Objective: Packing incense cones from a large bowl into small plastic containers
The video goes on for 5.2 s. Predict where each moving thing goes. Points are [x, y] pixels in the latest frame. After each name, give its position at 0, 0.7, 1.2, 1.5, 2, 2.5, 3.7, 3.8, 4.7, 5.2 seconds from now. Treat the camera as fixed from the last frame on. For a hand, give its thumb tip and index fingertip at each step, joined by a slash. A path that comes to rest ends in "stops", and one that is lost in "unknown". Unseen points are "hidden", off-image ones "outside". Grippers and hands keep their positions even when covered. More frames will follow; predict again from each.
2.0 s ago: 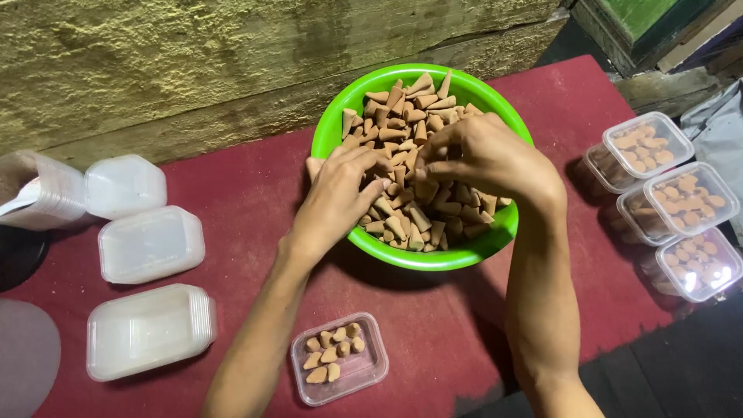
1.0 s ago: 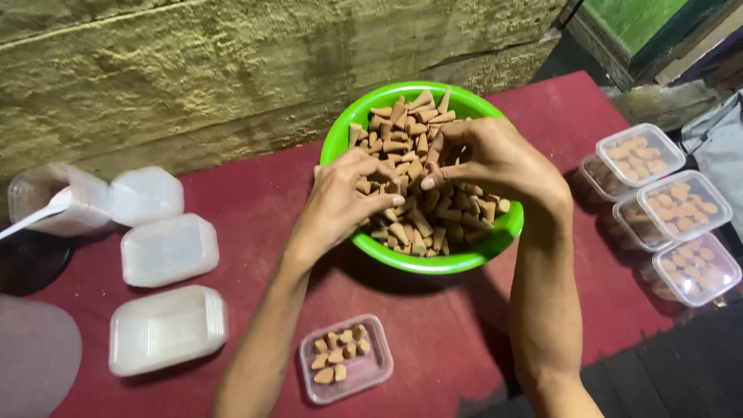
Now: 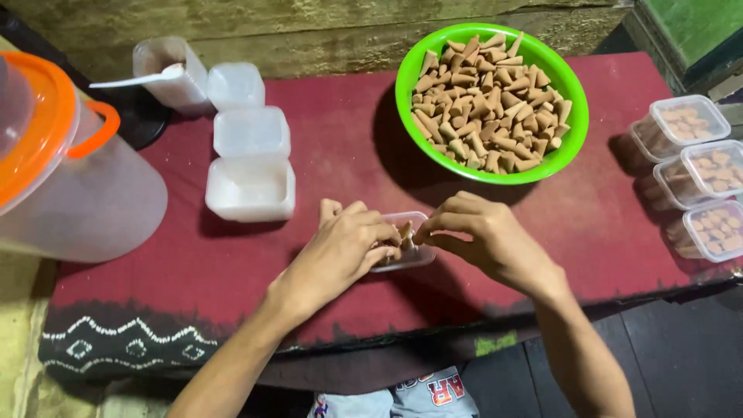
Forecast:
tan incense cone: [409, 236] hidden hidden hidden hidden hidden hidden hidden [411, 253] [411, 253]
left hand: [394, 254]/[397, 247] [401, 254]/[396, 255] [401, 259]/[393, 253] [386, 260]/[382, 251] [387, 260]/[384, 250] [396, 257]/[388, 254] [388, 252]/[387, 248] [382, 243]/[380, 241] [454, 88]/[451, 76] [439, 106]/[442, 100]
right hand: [425, 242]/[424, 235] [416, 256]/[424, 255] [414, 257]/[422, 255] [409, 258]/[418, 254] [415, 258]/[418, 255] [410, 257]/[423, 254] [418, 247]/[420, 241] [425, 241]/[426, 233] [534, 87]/[533, 75] [478, 122]/[475, 108]

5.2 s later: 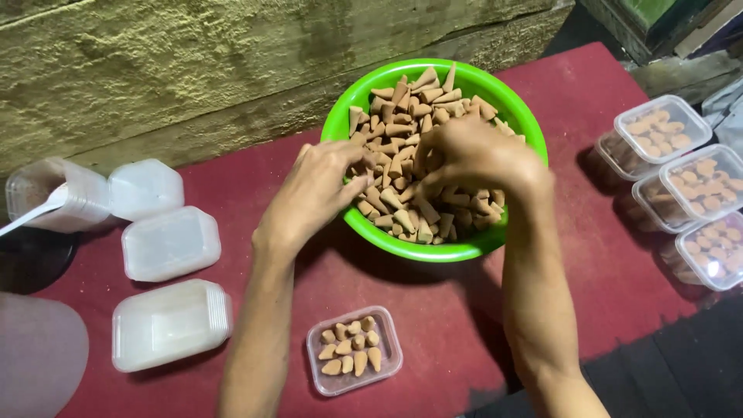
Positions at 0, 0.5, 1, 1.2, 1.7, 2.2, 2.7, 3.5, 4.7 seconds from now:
pale incense cone: hidden hidden [433, 186] [434, 184] [435, 176] [430, 162] [428, 181] hidden hidden
left hand: [372, 183]/[374, 175] [353, 187]/[354, 181] [367, 219]/[359, 202] [369, 219]/[370, 210] [386, 220]/[380, 216] [382, 197]/[382, 189] [376, 184]/[370, 172] [393, 186]/[393, 170] [363, 163]/[371, 148]
right hand: [420, 194]/[416, 173] [440, 199]/[428, 177] [438, 187]/[433, 177] [447, 182]/[434, 173] [445, 176]/[440, 170] [441, 161]/[440, 161] [436, 183]/[439, 176] [424, 178]/[417, 160] [462, 155]/[455, 151]

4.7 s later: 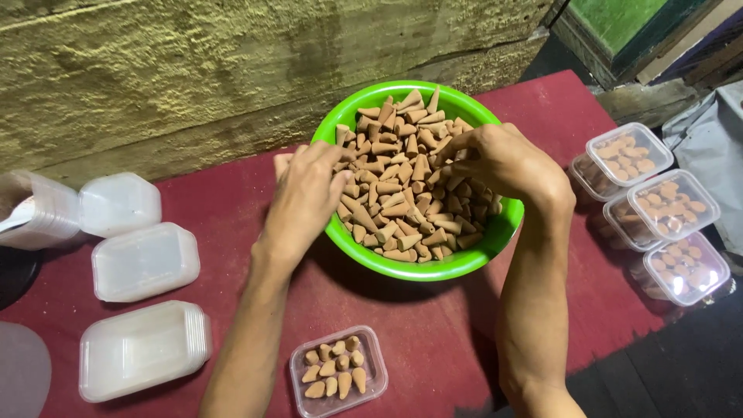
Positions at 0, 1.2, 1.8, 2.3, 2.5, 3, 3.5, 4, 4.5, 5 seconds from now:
tan incense cone: hidden hidden hidden hidden hidden hidden hidden hidden [365, 158] [341, 232]
left hand: [348, 178]/[356, 164] [348, 186]/[348, 169] [356, 192]/[360, 162] [372, 203]/[377, 183] [360, 183]/[363, 161] [397, 152]/[389, 133] [339, 145]/[388, 108] [387, 158]/[387, 96] [383, 176]/[372, 161] [344, 258]/[345, 233]
right hand: [446, 172]/[438, 167] [427, 162]/[425, 156] [430, 177]/[418, 164] [428, 183]/[425, 171] [451, 181]/[443, 157] [477, 159]/[470, 139] [441, 144]/[437, 125] [415, 139]/[411, 130] [427, 141]/[408, 132] [418, 179]/[406, 154]

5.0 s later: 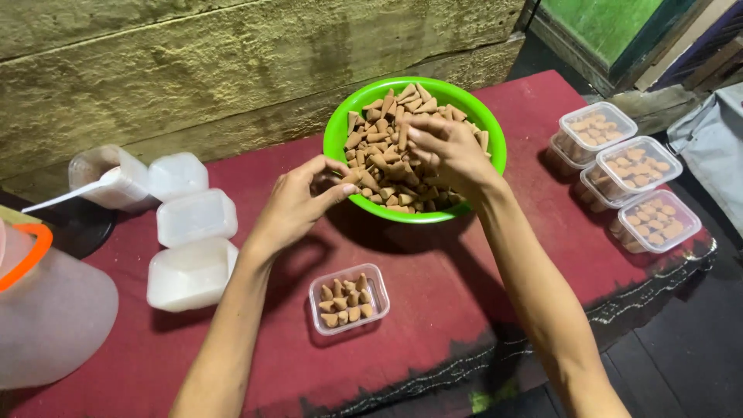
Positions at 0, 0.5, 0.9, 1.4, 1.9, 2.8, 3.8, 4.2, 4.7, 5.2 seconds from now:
tan incense cone: [349, 178] [341, 275] [331, 291] stops
tan incense cone: [403, 134] [387, 264] [345, 288] [341, 294] [341, 293] stops
left hand: [351, 189]/[352, 172] [338, 285]/[343, 265] [331, 306]/[328, 294] [321, 297]/[324, 292] [313, 320]/[322, 305] [312, 281]/[320, 266] [368, 170]/[374, 148] [376, 174]/[381, 159] [380, 173]/[384, 164] [396, 179]/[413, 161]
right hand: [409, 135]/[401, 120] [385, 270]/[374, 255] [351, 298]/[345, 285] [349, 294]/[349, 282] [353, 302]/[351, 293] [400, 257]/[394, 245] [439, 146]/[444, 138] [426, 160]/[434, 148] [437, 154]/[440, 138] [450, 150]/[449, 133]

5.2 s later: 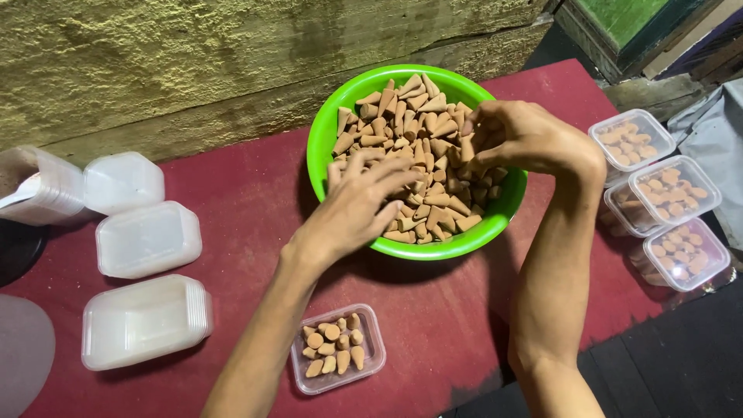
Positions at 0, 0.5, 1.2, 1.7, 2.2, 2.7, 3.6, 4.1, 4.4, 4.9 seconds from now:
left hand: [398, 204]/[420, 181] [401, 207]/[413, 196] [389, 188]/[400, 172] [379, 190]/[393, 167] [376, 188]/[383, 172] [371, 187]/[377, 172] [369, 193]/[378, 172] [374, 194]/[374, 179] [370, 190]/[370, 175] [406, 216]/[410, 199]
right hand: [465, 169]/[463, 144] [466, 158]/[479, 129] [444, 166]/[460, 154] [489, 148]/[480, 148] [468, 193]/[454, 151] [441, 166]/[424, 142] [436, 126]/[432, 96] [441, 205]/[439, 162] [448, 166]/[446, 138] [462, 163]/[467, 134]

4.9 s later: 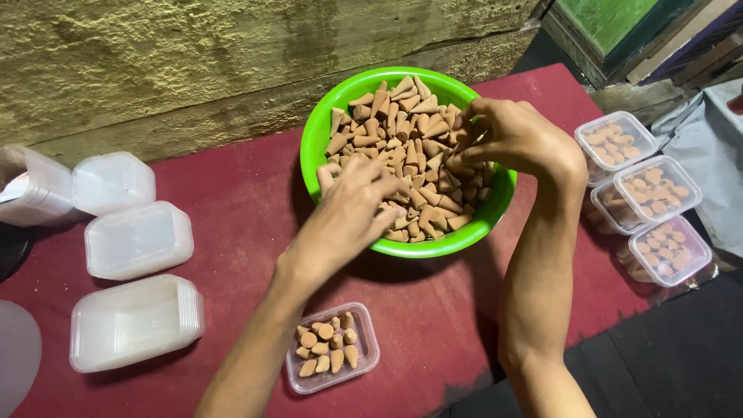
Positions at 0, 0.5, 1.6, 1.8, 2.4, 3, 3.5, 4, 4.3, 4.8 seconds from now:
tan incense cone: hidden hidden [356, 261] [292, 329] [338, 344] [342, 334] [339, 340] [340, 338] [337, 343] [337, 343]
tan incense cone: hidden hidden [427, 255] [387, 331] [356, 342] [355, 328] [355, 333] [354, 338] [352, 343] [349, 351]
left hand: [398, 215]/[402, 199] [417, 233]/[425, 206] [348, 270]/[357, 240] [291, 332]/[294, 306] [341, 346]/[341, 333] [341, 336]/[336, 334] [336, 360]/[332, 347] [337, 357]/[334, 347] [329, 356]/[329, 340] [283, 344]/[295, 329]
right hand: [452, 163]/[456, 135] [466, 129]/[460, 122] [441, 247]/[412, 218] [406, 326]/[395, 292] [368, 339]/[368, 322] [365, 330]/[370, 313] [371, 348]/[376, 342] [370, 343]/[372, 333] [368, 341]/[370, 329] [410, 311]/[403, 299]

